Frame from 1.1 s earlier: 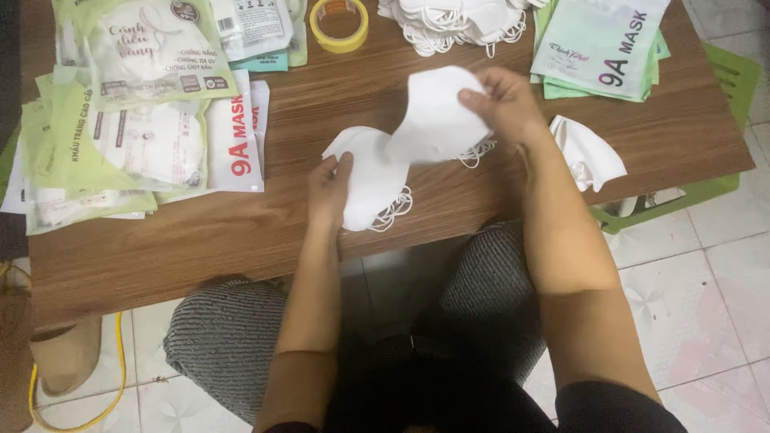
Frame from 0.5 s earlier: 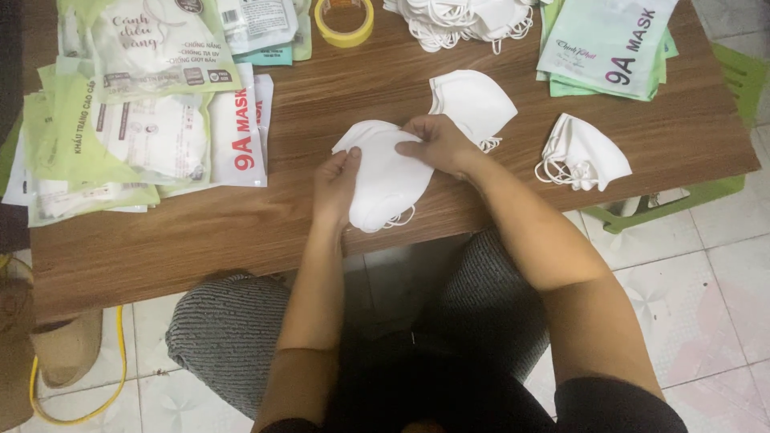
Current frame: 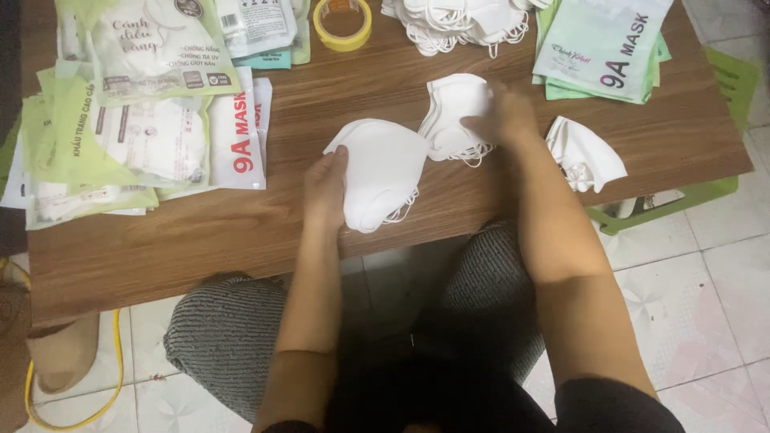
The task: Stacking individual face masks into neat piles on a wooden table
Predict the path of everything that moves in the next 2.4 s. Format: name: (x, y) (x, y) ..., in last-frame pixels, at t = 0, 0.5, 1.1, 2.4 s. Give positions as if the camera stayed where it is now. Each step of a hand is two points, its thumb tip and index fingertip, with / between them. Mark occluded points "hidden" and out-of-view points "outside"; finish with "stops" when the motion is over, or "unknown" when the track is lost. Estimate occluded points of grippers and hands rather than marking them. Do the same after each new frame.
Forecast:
white folded face mask: (461, 112) (462, 112) (394, 165) (381, 169)
right hand: (466, 126)/(491, 85) (482, 102)/(485, 87) (403, 137)/(404, 134) (467, 121)/(488, 91)

